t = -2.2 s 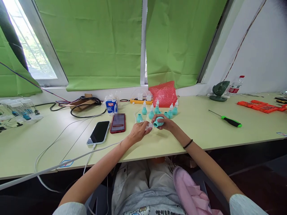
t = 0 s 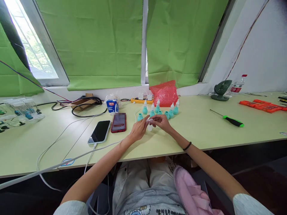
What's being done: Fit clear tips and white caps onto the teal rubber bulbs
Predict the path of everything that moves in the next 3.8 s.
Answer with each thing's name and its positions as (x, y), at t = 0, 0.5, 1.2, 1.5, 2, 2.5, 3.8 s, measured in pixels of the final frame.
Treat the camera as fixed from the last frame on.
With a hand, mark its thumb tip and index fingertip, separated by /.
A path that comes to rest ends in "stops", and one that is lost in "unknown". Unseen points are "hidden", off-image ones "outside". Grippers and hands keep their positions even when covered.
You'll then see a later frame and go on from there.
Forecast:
left hand: (148, 122)/(150, 116) (148, 121)/(149, 120) (148, 122)/(148, 122) (147, 122)/(148, 123) (147, 122)/(147, 125) (147, 122)/(149, 119) (146, 124)/(147, 122)

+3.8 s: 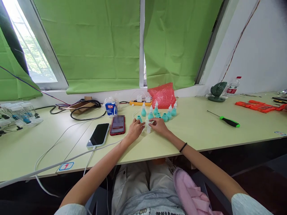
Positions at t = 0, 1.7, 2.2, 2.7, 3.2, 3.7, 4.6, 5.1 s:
teal rubber bulb: (169, 115) (169, 115) (169, 115) (169, 115) (169, 115) (169, 115) (171, 108) (150, 118)
white plastic cap: (170, 109) (170, 109) (170, 109) (170, 109) (170, 109) (170, 109) (172, 102) (146, 114)
left hand: (144, 126)/(146, 124) (152, 133)/(151, 120) (146, 117)/(149, 117) (142, 114)/(145, 114) (136, 115)/(134, 115) (136, 117)/(132, 110) (138, 113)/(138, 110) (142, 110)/(142, 121)
right hand: (150, 124)/(148, 122) (143, 133)/(141, 126) (142, 126)/(141, 120) (141, 126)/(140, 120) (141, 124)/(140, 117) (151, 112)/(150, 108) (169, 104)/(170, 102) (144, 118)/(144, 115)

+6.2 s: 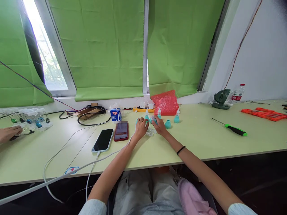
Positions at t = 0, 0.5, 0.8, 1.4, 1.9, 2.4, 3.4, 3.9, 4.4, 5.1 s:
teal rubber bulb: (156, 122) (156, 125) (155, 126) (155, 125) (155, 126) (156, 128) (151, 125) (149, 126) (148, 125) (152, 122)
left hand: (148, 124)/(149, 122) (153, 122)/(153, 123) (151, 121)/(152, 125) (152, 122)/(152, 123) (151, 122)/(151, 123) (148, 120)/(148, 125) (148, 120)/(145, 127) (147, 120)/(147, 123) (147, 120)/(147, 121) (143, 115)/(142, 122)
right hand: (152, 121)/(151, 120) (156, 119)/(154, 121) (156, 119)/(154, 122) (155, 120)/(154, 122) (153, 120)/(153, 123) (152, 116)/(151, 123) (146, 128)/(147, 125) (147, 128)/(147, 128) (147, 127)/(147, 128) (149, 122)/(151, 125)

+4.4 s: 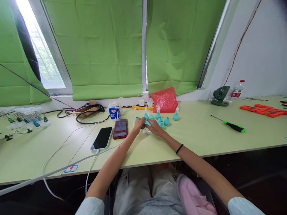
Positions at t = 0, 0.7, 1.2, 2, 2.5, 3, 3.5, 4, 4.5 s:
teal rubber bulb: (148, 123) (151, 120) (152, 119) (152, 121) stops
left hand: (146, 118)/(146, 119) (142, 113)/(141, 120) (148, 120)/(146, 121) (144, 126)/(147, 122) (146, 124)/(147, 123) (143, 123)/(146, 121) (142, 124)/(146, 121) (144, 124)/(146, 121) (146, 123)/(145, 122)
right hand: (146, 125)/(146, 126) (148, 120)/(150, 122) (149, 119)/(149, 116) (151, 122)/(149, 119) (151, 122)/(150, 118) (153, 122)/(150, 119) (152, 121)/(150, 119) (153, 123)/(149, 121) (153, 123)/(149, 121)

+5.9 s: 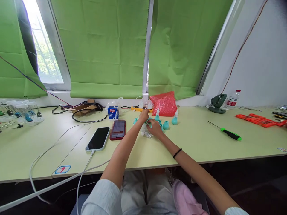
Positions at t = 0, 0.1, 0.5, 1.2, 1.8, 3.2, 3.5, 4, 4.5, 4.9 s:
teal rubber bulb: hidden hidden (158, 111) (150, 126) stops
left hand: (151, 112)/(150, 110) (150, 110)/(150, 108) (154, 109)/(153, 105) (143, 119)/(143, 126) (142, 118)/(143, 124) (146, 123)/(146, 126) (147, 123)/(149, 122) (147, 124)/(148, 124) (145, 126)/(146, 126) (144, 126)/(146, 127)
right hand: (148, 125)/(147, 123) (148, 124)/(147, 122) (151, 120)/(157, 112) (147, 126)/(148, 126) (147, 125)/(148, 125) (150, 125)/(148, 125) (152, 123)/(148, 121) (153, 124)/(149, 122) (152, 125)/(147, 125) (152, 125)/(147, 125)

